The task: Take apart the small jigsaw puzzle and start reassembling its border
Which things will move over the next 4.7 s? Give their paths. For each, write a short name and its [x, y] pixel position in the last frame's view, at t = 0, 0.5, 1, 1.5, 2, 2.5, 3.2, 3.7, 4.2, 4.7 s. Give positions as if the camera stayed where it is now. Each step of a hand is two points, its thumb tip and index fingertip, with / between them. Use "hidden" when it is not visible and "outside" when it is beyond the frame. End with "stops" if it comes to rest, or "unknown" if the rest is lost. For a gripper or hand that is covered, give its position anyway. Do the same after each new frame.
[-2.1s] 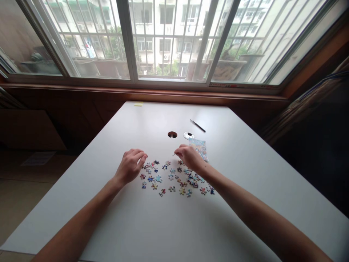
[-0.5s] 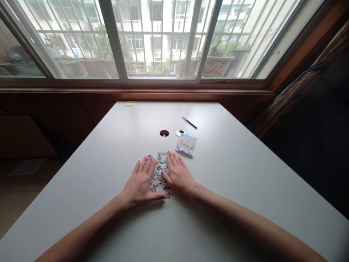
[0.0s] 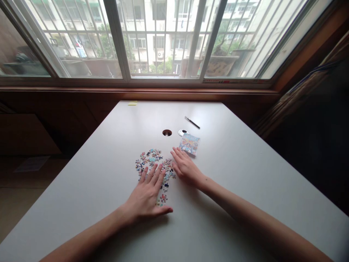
pile of colorful jigsaw pieces: [156, 170] [151, 167] [147, 166] [146, 167] stops
left hand: [169, 207]/[166, 169] [150, 189]/[151, 161] [144, 171]/[149, 166] [142, 169]/[143, 169] [142, 169]/[142, 169] [123, 161]/[122, 162] [130, 165]/[132, 167] [134, 167]/[136, 168] [135, 171]/[134, 173] [140, 167]/[140, 168]
right hand: [173, 164]/[170, 152] [166, 179]/[163, 162] [158, 185]/[153, 167] [157, 186]/[151, 169] [151, 185]/[149, 168] [163, 196]/[160, 182] [156, 182]/[155, 175] [157, 179]/[156, 177] [153, 180]/[148, 178] [164, 175]/[161, 177]

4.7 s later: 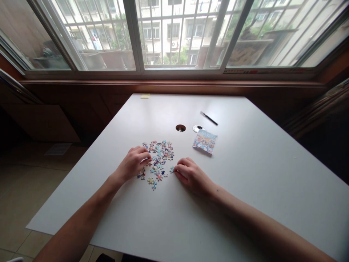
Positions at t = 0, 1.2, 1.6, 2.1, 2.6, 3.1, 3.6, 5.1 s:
small puzzle picture card: [205, 142] [205, 142] [205, 142] [213, 139] [219, 141] stops
pile of colorful jigsaw pieces: [156, 163] [152, 155] [153, 155] [154, 157] [152, 156] [147, 159] [149, 159] [147, 161]
left hand: [153, 161]/[152, 162] [160, 180]/[169, 174] [156, 166]/[160, 162] [152, 162]/[157, 155] [155, 162]/[161, 152] [142, 151]/[147, 150] [143, 152]/[146, 152] [187, 179]/[188, 180]
right hand: [177, 172]/[174, 174] [180, 174]/[176, 173] [187, 163]/[187, 153] [204, 150]/[206, 148] [172, 151]/[170, 152] [159, 148]/[156, 146] [171, 146]/[167, 139] [208, 159]/[201, 156]

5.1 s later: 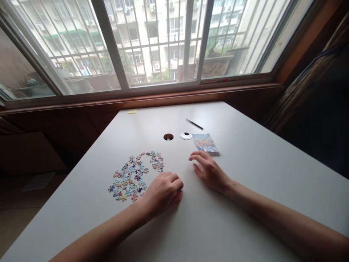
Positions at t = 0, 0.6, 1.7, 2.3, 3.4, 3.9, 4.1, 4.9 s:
left hand: [179, 190]/[180, 191] [176, 191]/[176, 180] [177, 193]/[174, 177] [177, 194]/[183, 183] [176, 191]/[175, 178] [173, 187]/[164, 170] [181, 197]/[175, 176] [175, 188]/[170, 176]
right hand: [197, 164]/[190, 162] [190, 178]/[185, 177] [190, 176]/[185, 175] [189, 182]/[179, 176] [189, 180]/[183, 176] [189, 180]/[183, 177] [189, 180]/[184, 175] [190, 178]/[182, 174]

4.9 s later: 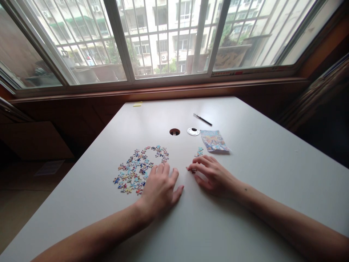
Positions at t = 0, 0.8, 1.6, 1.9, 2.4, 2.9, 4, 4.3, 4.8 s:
left hand: [181, 185]/[176, 172] [172, 173]/[172, 172] [177, 177]/[173, 170] [183, 184]/[190, 182] [175, 175]/[168, 163] [175, 174]/[168, 159] [177, 175]/[183, 172] [171, 169]/[169, 163] [179, 178]/[186, 177]
right hand: [197, 176]/[189, 171] [197, 174]/[192, 172] [196, 180]/[187, 171] [196, 177]/[188, 167] [196, 179]/[188, 171] [196, 176]/[190, 170] [197, 184]/[183, 175] stops

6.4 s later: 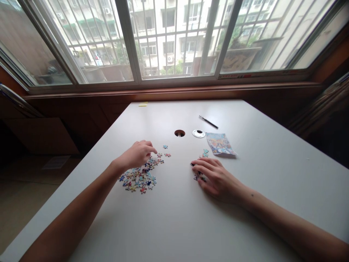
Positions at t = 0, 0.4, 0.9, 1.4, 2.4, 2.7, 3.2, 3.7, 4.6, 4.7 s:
blue patterned jigsaw piece: hidden hidden hidden hidden hidden [183, 170] [186, 173] [190, 172] hidden hidden
dark red and blue jigsaw piece: hidden hidden hidden hidden hidden hidden [148, 169] [155, 169] [161, 173] [162, 174]
left hand: [149, 152]/[156, 155] [151, 154]/[160, 156] [146, 157]/[158, 163] [143, 156]/[156, 161] [143, 155]/[156, 159] [159, 174]/[180, 172] [146, 170]/[148, 170] [155, 166]/[155, 169] [160, 169]/[160, 176] [161, 172]/[161, 178]

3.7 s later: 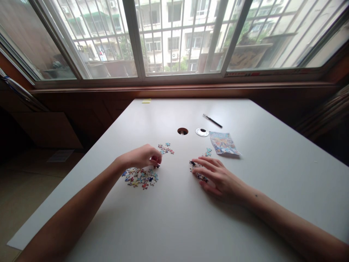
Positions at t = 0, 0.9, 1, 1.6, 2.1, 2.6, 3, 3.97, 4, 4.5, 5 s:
pile of colorful jigsaw pieces: [141, 175] [141, 175] [141, 175] [141, 175] [144, 173] [139, 167] [144, 175] [139, 171] [138, 171] [136, 165] [136, 165]
dark red and blue jigsaw piece: [157, 166] [163, 170] [164, 171] [190, 168] hidden hidden hidden hidden hidden hidden hidden
pale blue jigsaw piece: hidden hidden hidden hidden hidden hidden hidden [146, 178] [146, 178] [179, 182] [191, 183]
left hand: [157, 163]/[157, 165] [162, 166]/[161, 173] [163, 168]/[163, 174] [159, 154]/[166, 158] [143, 171]/[151, 176] [152, 175]/[167, 170] [150, 179]/[152, 176] [135, 170]/[145, 179] [135, 171]/[146, 179] [155, 187]/[174, 177] [151, 178]/[160, 168]
right hand: [203, 181]/[194, 174] [203, 181]/[194, 174] [203, 181]/[194, 174] [203, 183]/[190, 173] [203, 178]/[194, 172] [202, 189]/[188, 178] [202, 177]/[196, 176] [202, 178]/[195, 173] [202, 177]/[195, 173] [202, 178]/[194, 173] [201, 192]/[189, 189]

